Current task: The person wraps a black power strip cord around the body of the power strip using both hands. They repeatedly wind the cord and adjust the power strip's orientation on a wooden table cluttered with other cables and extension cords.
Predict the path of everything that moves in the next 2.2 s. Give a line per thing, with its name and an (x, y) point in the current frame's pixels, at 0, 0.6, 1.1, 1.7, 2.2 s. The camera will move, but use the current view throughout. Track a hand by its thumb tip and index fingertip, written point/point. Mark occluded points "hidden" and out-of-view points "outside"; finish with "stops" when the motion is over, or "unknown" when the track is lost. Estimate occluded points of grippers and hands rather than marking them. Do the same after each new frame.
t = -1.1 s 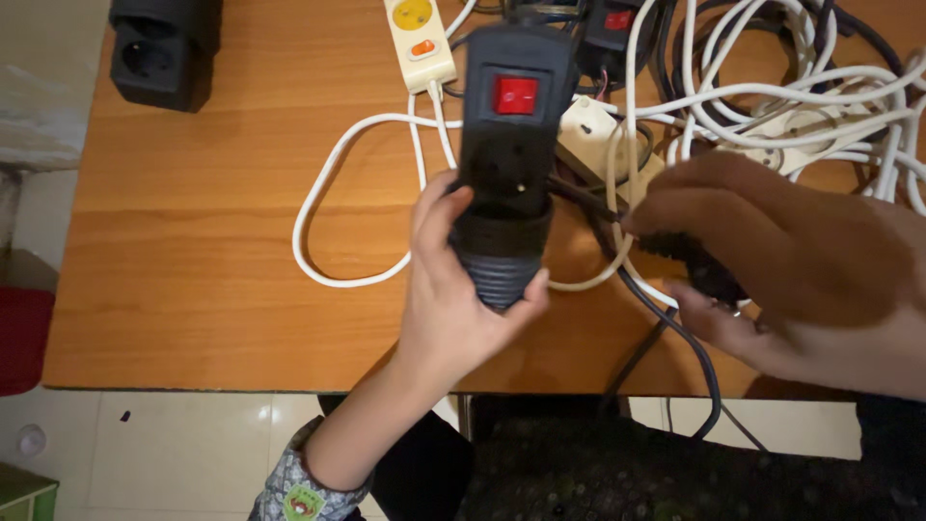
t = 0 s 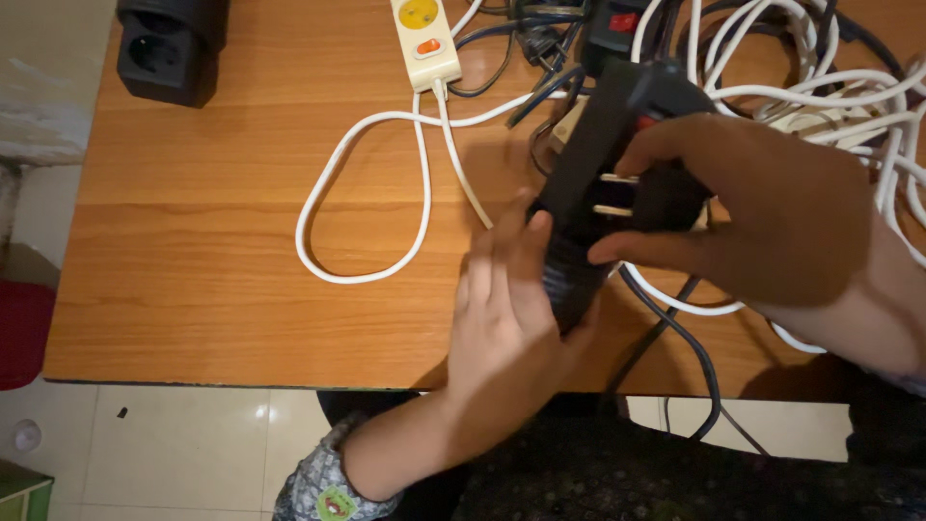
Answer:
black power strip with red switch: (608, 188) (565, 191) (560, 203) (580, 197) (454, 212)
black plug with cord: (666, 197) (612, 223) (602, 239) (615, 238) (460, 222)
left hand: (591, 308)/(535, 214) (591, 283)/(506, 237) (603, 292)/(505, 263) (601, 301)/(519, 264) (539, 292)/(412, 257)
right hand: (614, 258)/(638, 164) (619, 273)/(630, 186) (612, 287)/(627, 203) (615, 287)/(658, 218) (585, 469)/(591, 427)

